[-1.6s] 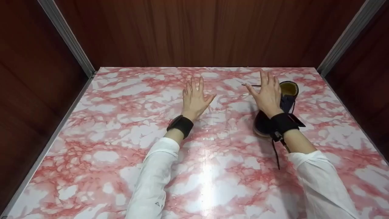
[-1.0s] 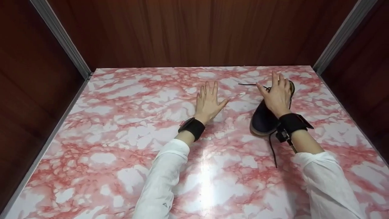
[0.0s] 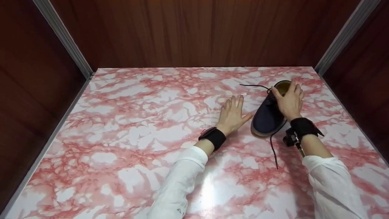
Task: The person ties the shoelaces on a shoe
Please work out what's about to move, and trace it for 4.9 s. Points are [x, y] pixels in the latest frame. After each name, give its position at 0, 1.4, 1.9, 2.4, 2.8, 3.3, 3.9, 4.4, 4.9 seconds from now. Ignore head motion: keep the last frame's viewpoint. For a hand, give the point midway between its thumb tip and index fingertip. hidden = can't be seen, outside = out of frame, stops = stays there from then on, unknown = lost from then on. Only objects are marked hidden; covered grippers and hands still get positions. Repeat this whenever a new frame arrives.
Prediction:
navy blue lace-up shoe: [272, 109] [275, 108] [274, 109] [275, 108] [275, 108] [270, 108] [262, 109] [256, 109] [249, 109]
left hand: [250, 103] [266, 114] [266, 114] [266, 114] [266, 114] [261, 116] [256, 118] [250, 118] [245, 119]
right hand: [287, 82] [289, 89] [288, 90] [288, 90] [287, 90] [280, 90] [271, 89] [264, 89] [257, 89]

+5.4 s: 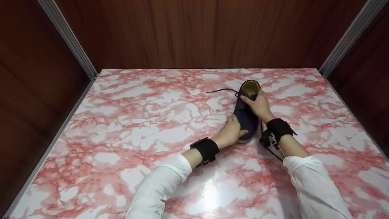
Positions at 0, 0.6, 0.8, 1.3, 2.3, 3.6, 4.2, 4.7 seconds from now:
navy blue lace-up shoe: [246, 112] [239, 112] [237, 112] [229, 112] [223, 113] stops
left hand: [243, 120] [237, 122] [234, 122] [227, 122] [222, 123] [222, 126] [220, 125] [218, 126]
right hand: [254, 90] [244, 90] [242, 90] [234, 91] [227, 92] [228, 87] [229, 89] [233, 91]

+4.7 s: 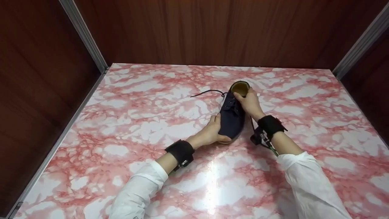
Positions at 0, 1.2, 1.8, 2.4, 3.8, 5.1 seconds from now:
left hand: [228, 123] [230, 122] [225, 121] [220, 118] [219, 118] [213, 111]
right hand: [244, 89] [248, 83] [253, 86] [256, 89] [254, 87] [259, 93]

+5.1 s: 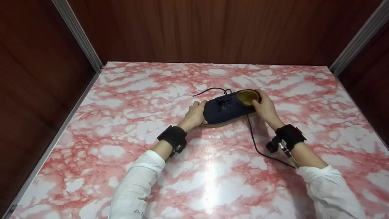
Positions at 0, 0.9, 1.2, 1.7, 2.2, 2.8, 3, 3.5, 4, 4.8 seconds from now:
left hand: [210, 110] [209, 111] [209, 110] [207, 109] [208, 107] [207, 104] [207, 103] [206, 102] [214, 104] [214, 102]
right hand: [256, 91] [256, 91] [257, 93] [258, 96] [260, 101] [258, 105] [257, 106] [258, 103] [254, 94] [253, 96]

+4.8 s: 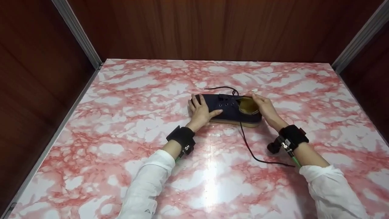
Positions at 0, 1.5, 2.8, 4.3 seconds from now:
left hand: [213, 100] [219, 102] [222, 100] [218, 100]
right hand: [254, 94] [248, 91] [246, 97] [243, 96]

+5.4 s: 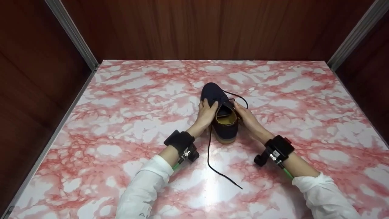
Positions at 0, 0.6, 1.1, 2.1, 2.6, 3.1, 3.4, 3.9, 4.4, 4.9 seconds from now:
right hand: [238, 102] [238, 115] [234, 116] [237, 114] [237, 104] [251, 112] [269, 109] [268, 115] [263, 108] [247, 111]

